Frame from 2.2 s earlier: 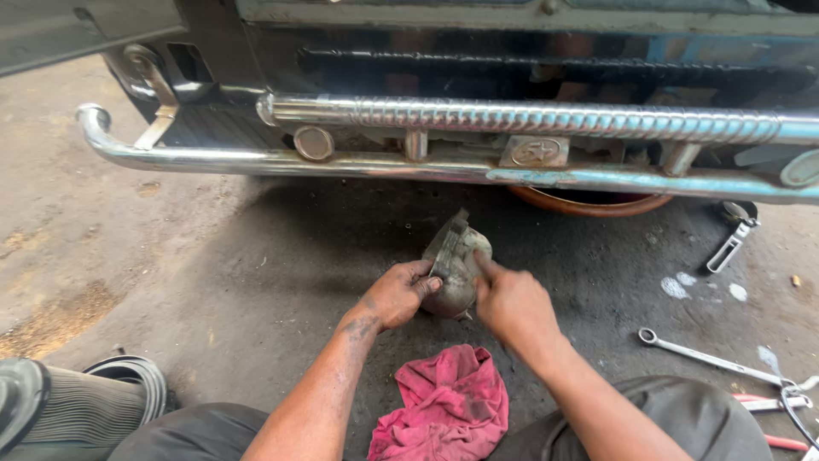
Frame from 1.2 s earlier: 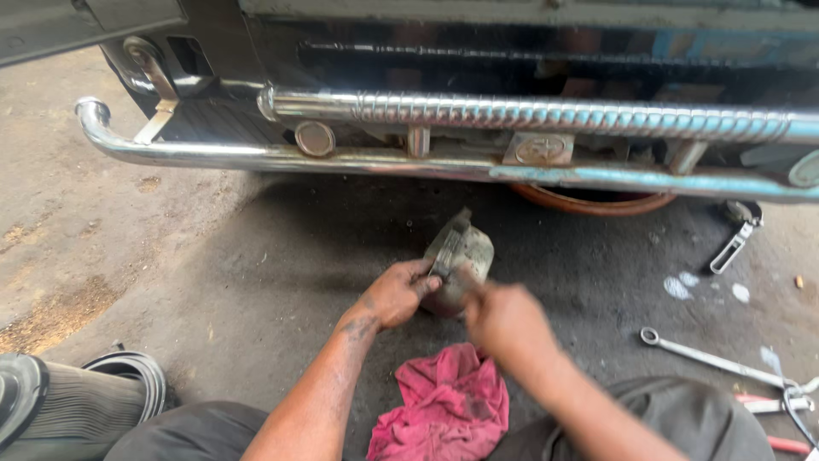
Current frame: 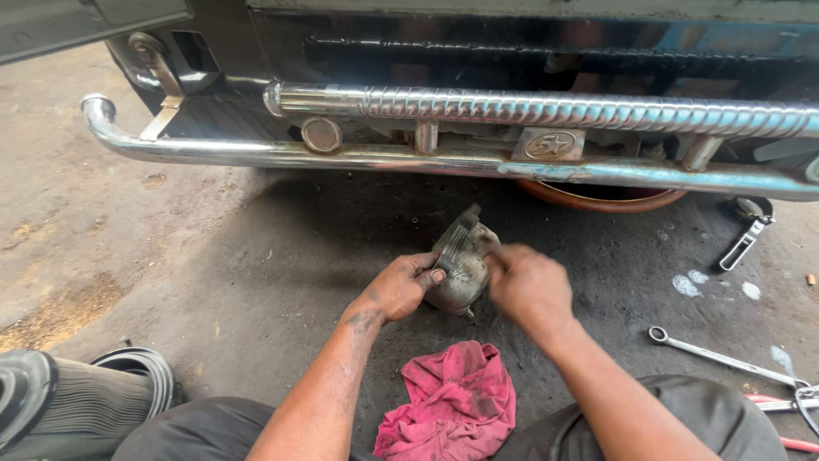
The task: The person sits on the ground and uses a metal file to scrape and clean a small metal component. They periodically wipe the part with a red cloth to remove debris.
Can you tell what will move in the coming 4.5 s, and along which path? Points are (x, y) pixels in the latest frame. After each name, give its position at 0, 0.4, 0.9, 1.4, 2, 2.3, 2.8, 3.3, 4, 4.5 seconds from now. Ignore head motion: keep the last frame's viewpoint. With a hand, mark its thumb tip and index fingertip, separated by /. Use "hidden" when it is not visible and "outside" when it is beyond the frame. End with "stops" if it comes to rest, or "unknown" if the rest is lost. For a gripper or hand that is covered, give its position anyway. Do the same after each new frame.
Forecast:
right hand: (483, 263)/(479, 244) (484, 265)/(476, 250) (478, 261)/(478, 247) (490, 252)/(493, 250) (484, 241)/(486, 223) (474, 247)/(478, 238) (478, 251)/(481, 239) (480, 250)/(481, 235) (487, 262)/(484, 254) (480, 270)/(482, 255)

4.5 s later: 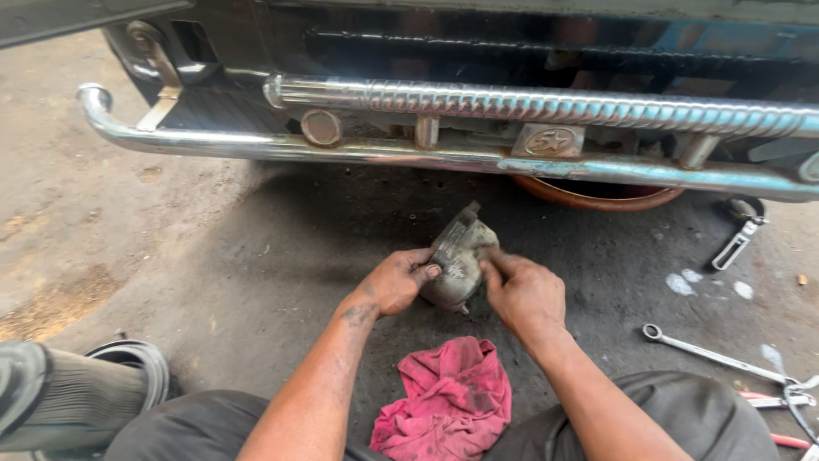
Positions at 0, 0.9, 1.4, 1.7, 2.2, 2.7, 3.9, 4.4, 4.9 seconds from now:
small grimy metal housing: (459, 259) (465, 249) (463, 243) (463, 244) (466, 247) (467, 238) (469, 261) stops
flat metal file blade: hidden (467, 265) (471, 308) (460, 319) (486, 301) (476, 298) (561, 281) (560, 293) (565, 292)
left hand: (438, 270)/(448, 257) (444, 268)/(454, 256) (458, 272)/(466, 256) (459, 273)/(467, 253) (459, 277)/(466, 260) (463, 270)/(469, 251) (454, 278)/(468, 268) stops
right hand: (479, 267)/(481, 252) (469, 266)/(472, 247) (480, 260)/(489, 248) (474, 270)/(489, 255) (489, 259)/(495, 252) (482, 265)/(490, 246) (494, 259)/(486, 243) (483, 260)/(484, 248) (485, 262)/(486, 250)

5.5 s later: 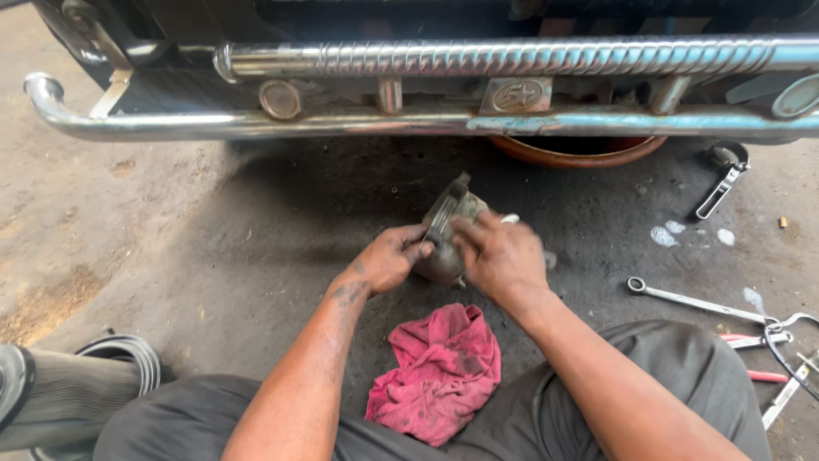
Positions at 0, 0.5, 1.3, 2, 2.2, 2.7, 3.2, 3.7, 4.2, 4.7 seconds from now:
small grimy metal housing: (448, 230) (450, 232) (454, 231) (439, 223) (445, 211) (456, 238) (442, 201) (447, 226) (443, 229) (439, 228)
flat metal file blade: (545, 259) (577, 251) (577, 251) (577, 251) (577, 251) (577, 251) (577, 251) (577, 251) (570, 247) (525, 192)
red cloth: (436, 373) (432, 369) (485, 297) (473, 232) (480, 218) (431, 385) (453, 246) (478, 316) (478, 362) (478, 362)
left hand: (428, 248)/(438, 234) (435, 270)/(435, 258) (433, 221)/(443, 230) (435, 225)/(441, 229) (436, 217)/(442, 213) (441, 224)/(449, 227) (440, 274)/(456, 251) (444, 275)/(445, 253) (437, 253)/(428, 227) (446, 247)/(439, 225)
right hand: (459, 238)/(459, 225) (458, 359)/(471, 322) (449, 329)/(440, 288) (483, 197)/(530, 192) (477, 188)/(516, 159) (461, 367)/(478, 350) (431, 248)/(439, 214) (471, 260)/(495, 240) (564, 247)/(568, 233) (530, 203)/(534, 178)

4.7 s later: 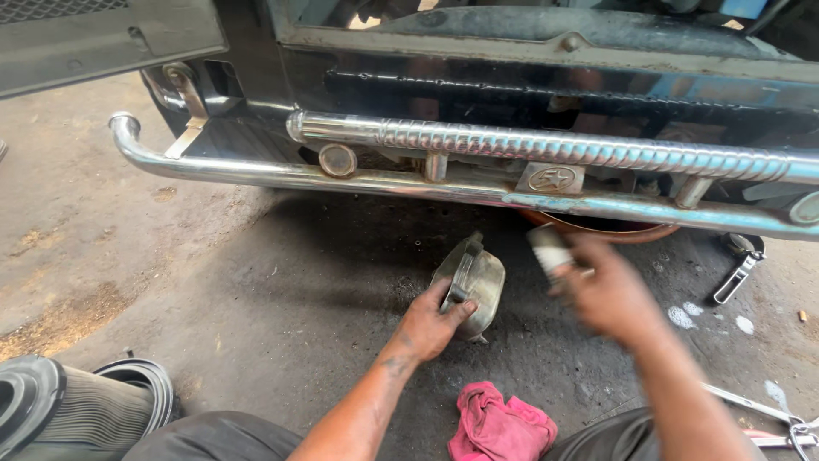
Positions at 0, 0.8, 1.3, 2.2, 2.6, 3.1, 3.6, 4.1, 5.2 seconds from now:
flat metal file blade: (555, 260) (492, 292) (460, 285) (469, 275) (508, 338) (501, 279) (503, 281) (507, 286) (503, 280)
left hand: (476, 306)/(469, 282) (470, 320)/(474, 301) (471, 320)/(476, 291) (474, 316)/(478, 299) (481, 310)/(474, 273) (489, 308)/(488, 274) stops
right hand: (560, 272)/(564, 248) (476, 303)/(459, 290) (476, 297)/(465, 280) (481, 284)/(479, 268) (501, 321)/(506, 292) (503, 284)/(506, 267) (503, 288)/(510, 266) (509, 297)/(515, 273) (504, 289)/(508, 268)

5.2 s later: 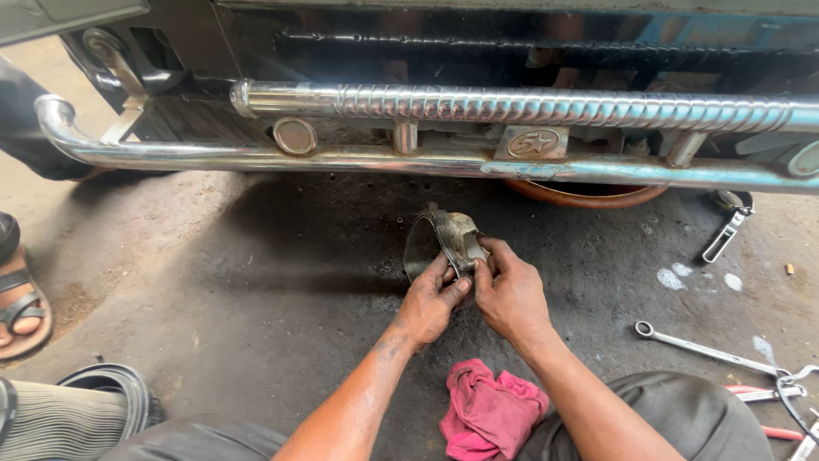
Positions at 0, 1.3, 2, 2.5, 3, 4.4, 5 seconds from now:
small grimy metal housing: (443, 247) (416, 241) (416, 236) (418, 239) (421, 240) (445, 254) (437, 257)
flat metal file blade: (476, 252) (453, 267) (454, 268) (452, 261) (451, 244) (499, 288) (478, 247)
left hand: (466, 283)/(467, 246) (448, 287)/(440, 253) (448, 283)/(440, 253) (438, 290)/(437, 258) (434, 290)/(435, 255) (421, 288)/(434, 253) (411, 289)/(429, 255)
right hand: (478, 261)/(481, 239) (456, 280)/(457, 255) (449, 281)/(453, 256) (479, 270)/(452, 258) (478, 260)/(456, 241) (487, 254)/(482, 227) (449, 261)/(439, 253)

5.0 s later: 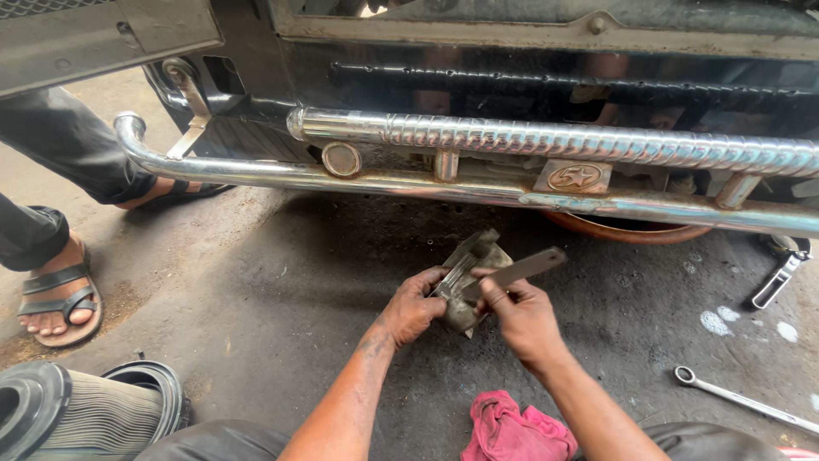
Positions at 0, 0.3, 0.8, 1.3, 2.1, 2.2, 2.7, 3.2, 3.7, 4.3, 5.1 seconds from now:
flat metal file blade: (514, 273) (509, 275) (499, 270) (493, 267) (500, 275) (495, 269) (500, 266) (499, 267) (550, 284) (480, 292) hidden
left hand: (444, 309)/(463, 276) (445, 311)/(467, 281) (452, 311)/(473, 281) (448, 317)/(471, 286) (447, 318)/(468, 285) (448, 319)/(470, 286) stops
right hand: (484, 284)/(474, 275) (479, 288)/(472, 285) (473, 291)/(469, 297) (470, 293)/(470, 301) (474, 293)/(473, 296) (469, 292)/(468, 301) (473, 290)/(474, 303) (472, 291)/(473, 301) (501, 280)/(496, 276) (465, 295)/(464, 289) (476, 308)/(472, 296)

